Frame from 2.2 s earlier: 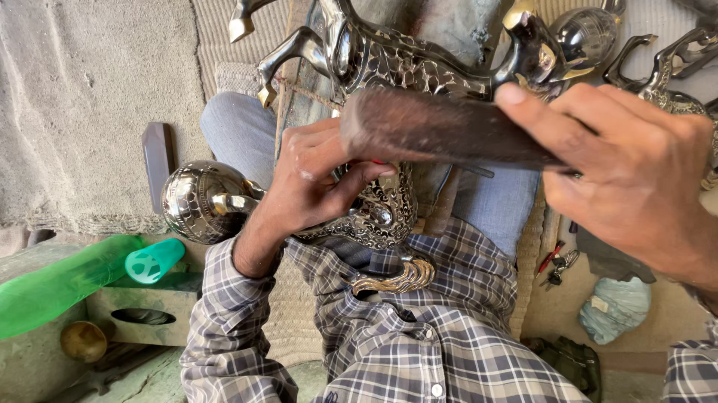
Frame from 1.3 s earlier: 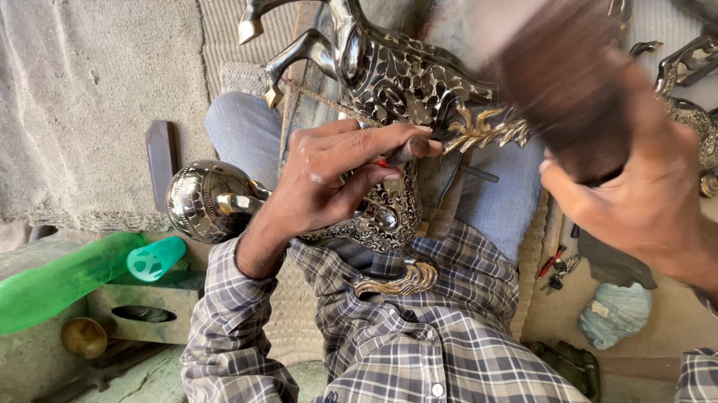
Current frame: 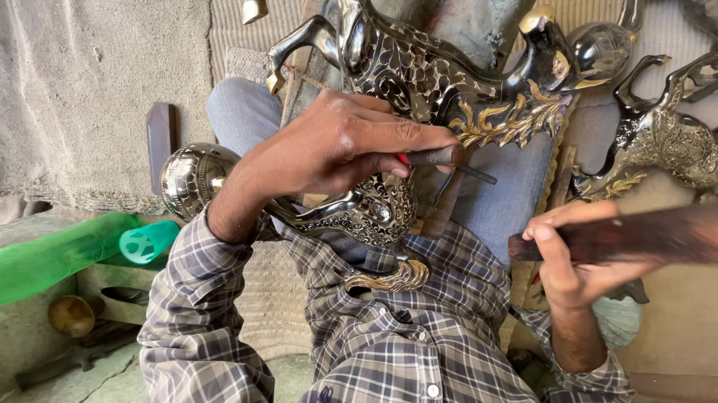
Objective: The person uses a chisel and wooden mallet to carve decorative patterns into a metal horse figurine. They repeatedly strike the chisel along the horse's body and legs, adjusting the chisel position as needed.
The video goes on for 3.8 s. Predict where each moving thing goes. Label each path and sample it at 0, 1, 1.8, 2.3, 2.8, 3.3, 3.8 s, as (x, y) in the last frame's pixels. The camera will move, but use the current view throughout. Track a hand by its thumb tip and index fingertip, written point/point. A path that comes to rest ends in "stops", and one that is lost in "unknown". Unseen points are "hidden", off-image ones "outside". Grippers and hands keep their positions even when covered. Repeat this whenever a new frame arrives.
dark wooden mallet: (628, 238) (619, 134) (558, 139) (625, 137) (571, 124) (444, 91) (380, 128)
metal chisel with red band: (424, 158) (430, 156) (430, 157) (432, 161) (368, 119) (362, 156) hidden
left hand: (409, 172)/(451, 130) (411, 170)/(451, 133) (413, 169)/(453, 132) (412, 174)/(454, 141) (374, 137)/(375, 82) (370, 161)/(351, 126) (371, 172)/(371, 152)
right hand: (548, 223)/(677, 213) (530, 193)/(628, 151) (542, 182)/(577, 145) (546, 182)/(592, 150) (534, 189)/(602, 120) (531, 151)/(569, 47) (511, 129)/(423, 77)

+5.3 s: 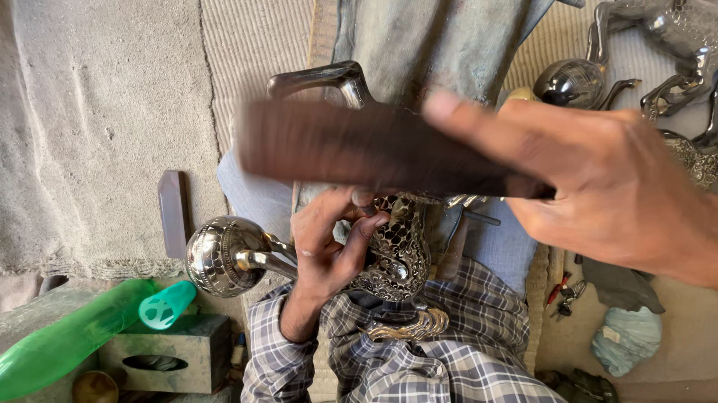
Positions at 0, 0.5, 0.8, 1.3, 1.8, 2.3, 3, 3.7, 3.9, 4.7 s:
dark wooden mallet: (393, 151) (402, 157) (397, 173) (410, 180) (552, 215) (470, 176) (400, 170) (414, 199) (412, 202) (444, 174)
metal chisel with red band: (366, 204) (367, 204) (365, 205) (361, 207) (358, 209) (361, 213) (361, 218) hidden hidden (378, 217)
left hand: (381, 215)/(366, 193) (382, 217)/(370, 197) (382, 215)/(377, 195) (372, 223)/(361, 199) (373, 226)/(356, 184) (371, 223)/(361, 191) (372, 226)/(367, 207) (375, 230)/(376, 215) (369, 232)/(372, 216) (379, 225)/(381, 205)
right hand: (527, 168)/(428, 127) (501, 181)/(437, 110) (516, 172)/(435, 127) (522, 187)/(453, 148) (483, 240)/(499, 236) (493, 238)/(547, 186) (493, 199)/(498, 163) (512, 200)/(475, 181) (515, 205)/(485, 177) (518, 206)/(509, 148)

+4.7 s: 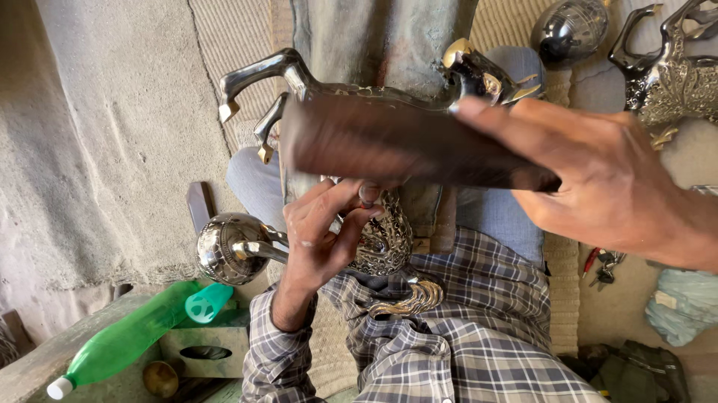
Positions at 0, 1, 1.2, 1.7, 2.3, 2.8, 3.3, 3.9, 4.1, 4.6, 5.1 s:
dark wooden mallet: (415, 143) (426, 116) (568, 59) (389, 154) (392, 153) (407, 150) (431, 122) (643, 178) (617, 183) (663, 261) (498, 187)
metal chisel with red band: (366, 197) (359, 181) (362, 182) (361, 192) (362, 193) (363, 193) (367, 184) (402, 171) (430, 186) (425, 199) (415, 201)
left hand: (369, 205)/(365, 184) (371, 190)/(357, 157) (372, 194)/(362, 158) (368, 195)/(357, 174) (367, 196)/(361, 180) (370, 192)/(365, 183) (366, 196)/(363, 168) (407, 189)/(419, 138) (416, 201)/(451, 168) (413, 212)/(456, 190) (414, 216)/(447, 199)
right hand: (505, 166)/(465, 104) (503, 147)/(492, 74) (514, 143)/(565, 41) (498, 142)/(427, 120) (510, 145)/(440, 109) (518, 135)/(446, 115) (514, 155)/(490, 78) (521, 202)/(568, 176) (524, 228)/(556, 219) (541, 224)/(597, 211) (528, 200)/(595, 183)

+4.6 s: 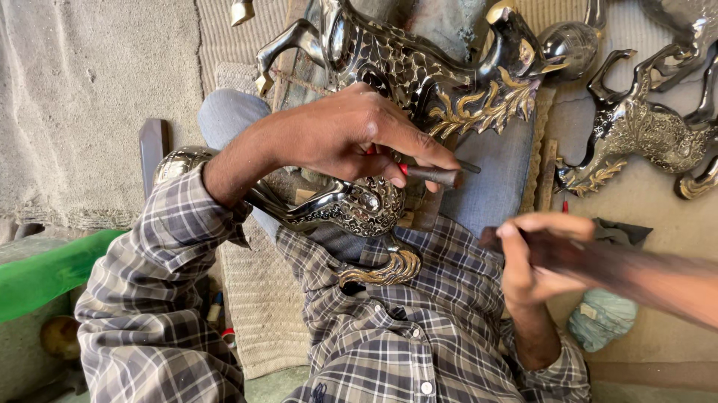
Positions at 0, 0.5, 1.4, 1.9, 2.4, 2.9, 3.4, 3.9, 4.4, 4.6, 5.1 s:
dark wooden mallet: (611, 266) (483, 180) (540, 197) (546, 183) (480, 176) (591, 240) (498, 168) (559, 148) (499, 151) (510, 145) (544, 135)
left hand: (405, 185)/(455, 167) (406, 188)/(443, 175) (407, 183)/(456, 167) (412, 180)/(456, 159) (402, 184)/(423, 174) (406, 183)/(450, 161) (402, 169)/(442, 142) (405, 175)/(447, 144) (410, 173)/(451, 149) (411, 171)/(453, 146) (411, 177)/(451, 148)
right hand: (510, 224)/(566, 214) (504, 198)/(576, 183) (516, 201)/(541, 187) (514, 204)/(567, 180) (501, 203)/(529, 182) (496, 216)/(579, 191) (488, 206)/(538, 179) (481, 199)/(514, 178) (486, 187)/(531, 155) (489, 188)/(531, 155) (495, 187)/(528, 156)

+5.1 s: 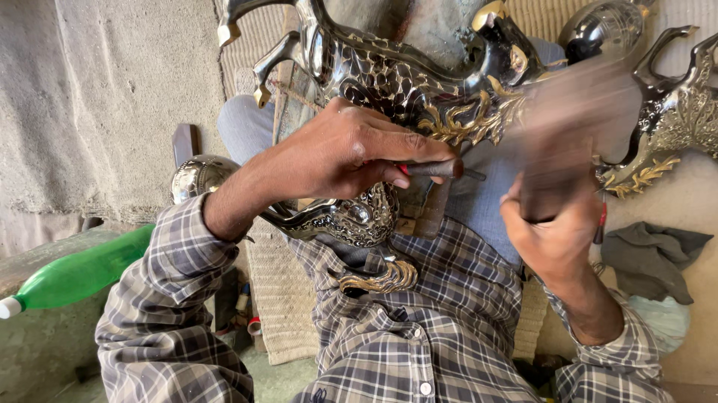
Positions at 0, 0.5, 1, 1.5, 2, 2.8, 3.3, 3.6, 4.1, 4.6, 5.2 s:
dark wooden mallet: (567, 134) (542, 151) (482, 175) (584, 165) (524, 177) (572, 171) (484, 183) (570, 176) (641, 198) (576, 193) (460, 160)
metal chisel with red band: (422, 169) (422, 172) (407, 172) (425, 182) (424, 185) (424, 191) (416, 188) (424, 189) (421, 178) (384, 150) (375, 164)
left hand: (410, 184)/(450, 156) (401, 176)/(449, 159) (402, 170)/(444, 162) (410, 196)/(450, 170) (411, 200)/(454, 176) (406, 201)/(447, 178) (409, 199)/(435, 187) (408, 199)/(450, 178) (407, 189)/(445, 162) (391, 161)/(407, 135) (375, 180)/(381, 143)
right hand: (513, 189)/(546, 159) (509, 192)/(555, 164) (508, 196)/(544, 174) (504, 211)/(559, 190) (503, 217)/(559, 191) (508, 214)/(563, 184) (519, 214)/(570, 187) (520, 220)/(539, 197) (526, 209)/(651, 185) (500, 210)/(549, 185) (489, 211)/(528, 162)

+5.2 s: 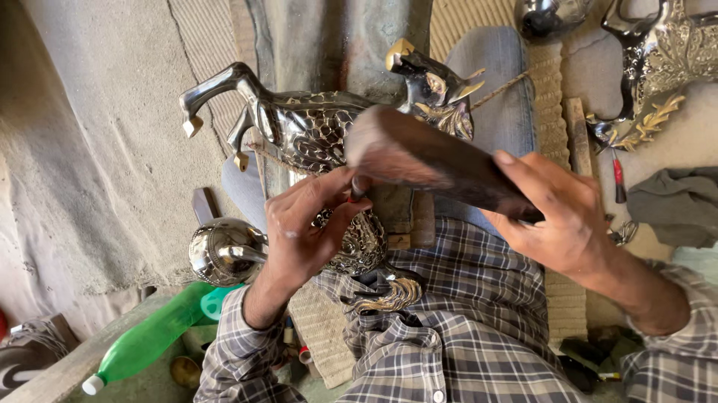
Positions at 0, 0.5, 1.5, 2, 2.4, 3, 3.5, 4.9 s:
dark wooden mallet: (440, 162) (410, 162) (419, 161) (424, 153) (492, 98) (437, 119) (394, 155) (330, 154)
metal chisel with red band: (358, 189) (359, 195) (364, 196) (369, 191) (367, 181) (376, 185) (313, 199) hidden
left hand: (363, 203)/(356, 170) (369, 200)/(371, 178) (368, 204)/(373, 183) (364, 203)/(368, 177) (364, 199)/(362, 166) (365, 200)/(366, 171) (340, 198)/(303, 177) (349, 197)/(340, 185)
right hand: (484, 202)/(500, 152) (485, 182)/(478, 140) (497, 174)/(486, 132) (501, 171)/(472, 141) (501, 174)/(520, 96) (495, 169)/(476, 132) (476, 164)/(457, 127) (465, 145)/(388, 142)

